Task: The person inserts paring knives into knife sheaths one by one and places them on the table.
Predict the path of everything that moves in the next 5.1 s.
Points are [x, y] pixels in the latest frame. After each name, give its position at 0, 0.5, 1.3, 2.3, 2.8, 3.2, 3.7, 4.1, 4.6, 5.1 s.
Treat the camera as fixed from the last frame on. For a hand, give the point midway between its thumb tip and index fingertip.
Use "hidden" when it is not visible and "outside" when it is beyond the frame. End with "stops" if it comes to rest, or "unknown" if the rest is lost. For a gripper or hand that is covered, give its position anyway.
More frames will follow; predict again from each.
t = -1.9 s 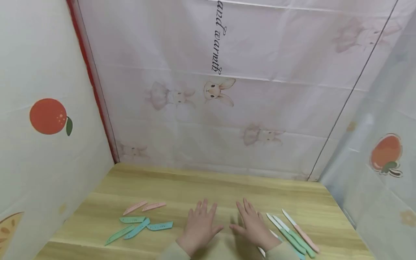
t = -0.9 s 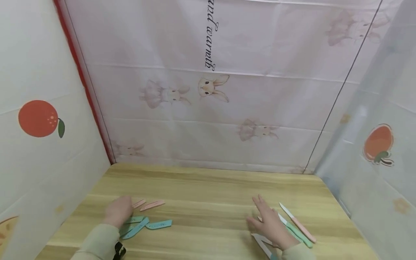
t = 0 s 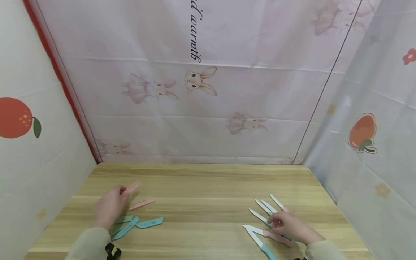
pink knife sheath: [131, 189] [158, 194] [183, 204] [192, 205] [196, 206] [194, 207] [193, 208] [193, 210] [194, 211] [196, 212]
pink paring knife: [270, 235] [266, 236] [259, 215] [239, 206] [235, 210] [229, 210] [227, 212] [225, 216] [224, 221] [226, 223]
left hand: [127, 192] [153, 194] [181, 198] [190, 198] [194, 198] [191, 199] [191, 200] [192, 201] stops
right hand: [266, 225] [262, 235] [258, 214] [253, 192] [246, 193] [237, 196] [233, 198] stops

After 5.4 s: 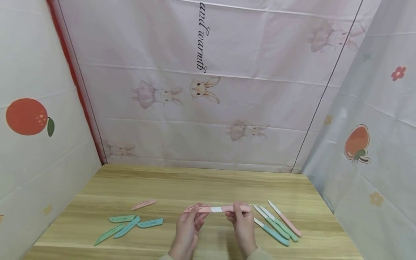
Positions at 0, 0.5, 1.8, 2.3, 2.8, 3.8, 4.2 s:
pink paring knife: [226, 209] [224, 210] [222, 211] [222, 212] [220, 213] [217, 213] [213, 208]
left hand: [195, 203] [195, 204] [196, 206] [196, 207] [196, 207] [194, 207] [183, 205]
right hand: [231, 204] [226, 205] [225, 206] [224, 207] [224, 208] [221, 208] [229, 205]

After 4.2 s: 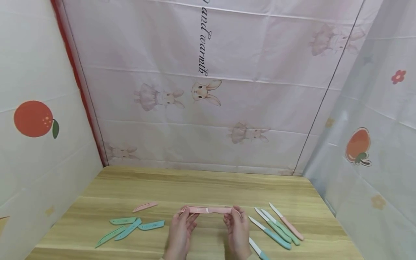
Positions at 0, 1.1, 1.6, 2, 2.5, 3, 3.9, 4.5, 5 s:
pink knife sheath: [196, 210] [200, 200] [199, 205] stops
pink paring knife: [214, 210] [217, 200] [215, 205] stops
pink knife sheath: [145, 207] [145, 207] [145, 207] [145, 207] [145, 207] [145, 207] [145, 207] [149, 193] [164, 206]
left hand: [184, 207] [186, 205] [188, 210] [187, 212] [184, 214] [149, 200] [137, 209] [152, 191] [165, 204]

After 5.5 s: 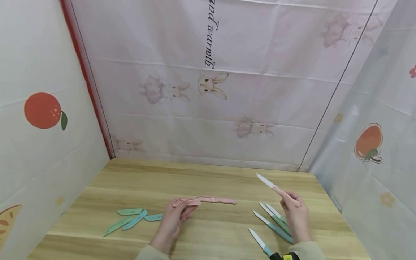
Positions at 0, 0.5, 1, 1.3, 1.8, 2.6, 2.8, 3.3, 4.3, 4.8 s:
pink knife sheath: [188, 203] [198, 206] [202, 204] [202, 203] [202, 203] [202, 203] [202, 202] [203, 203] [201, 202] [199, 202]
pink paring knife: [280, 191] [255, 198] [242, 201] [240, 202] [236, 204] [236, 204] [236, 204] [235, 204] [240, 201] [239, 201]
left hand: [186, 199] [196, 200] [199, 199] [199, 199] [201, 199] [201, 199] [201, 199] [201, 198] [198, 198] [198, 199]
right hand: [281, 191] [262, 194] [248, 196] [247, 197] [243, 200] [242, 200] [242, 200] [242, 199] [245, 195] [240, 198]

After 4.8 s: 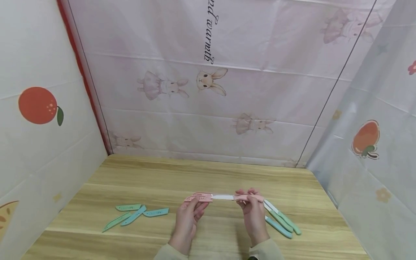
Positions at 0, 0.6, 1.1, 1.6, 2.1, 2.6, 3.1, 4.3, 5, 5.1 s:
pink paring knife: [238, 197] [233, 198] [228, 200] [227, 200] [225, 201] [224, 202] [223, 202] [222, 197] [220, 197] [220, 200]
left hand: [196, 195] [196, 195] [198, 195] [199, 195] [199, 195] [200, 196] [201, 196] [194, 193] [190, 200] [191, 204]
right hand: [238, 195] [238, 195] [233, 198] [232, 199] [230, 200] [229, 200] [228, 201] [234, 195] [233, 200] [232, 202]

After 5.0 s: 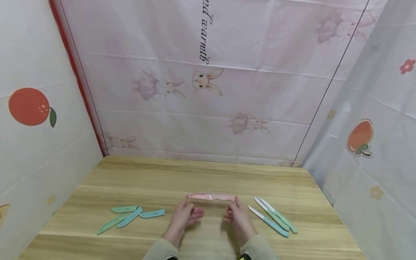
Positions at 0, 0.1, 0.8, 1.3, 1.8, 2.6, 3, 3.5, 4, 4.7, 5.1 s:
blue knife sheath: [152, 214] [152, 214] [152, 214] [152, 214] [154, 213] [160, 203] [165, 203] [181, 204] [192, 203] stops
blue paring knife: [260, 242] [260, 242] [260, 242] [260, 242] [260, 242] [260, 242] [261, 240] [245, 221] [236, 208] [233, 205] [235, 199]
left hand: [187, 201] [188, 204] [189, 209] [176, 198] [150, 212] [159, 204] [165, 203] [180, 204] [192, 201] stops
right hand: [230, 200] [229, 202] [225, 207] [226, 208] [242, 208] [258, 239] [256, 239] [237, 220] [231, 207] [232, 203] [238, 198]

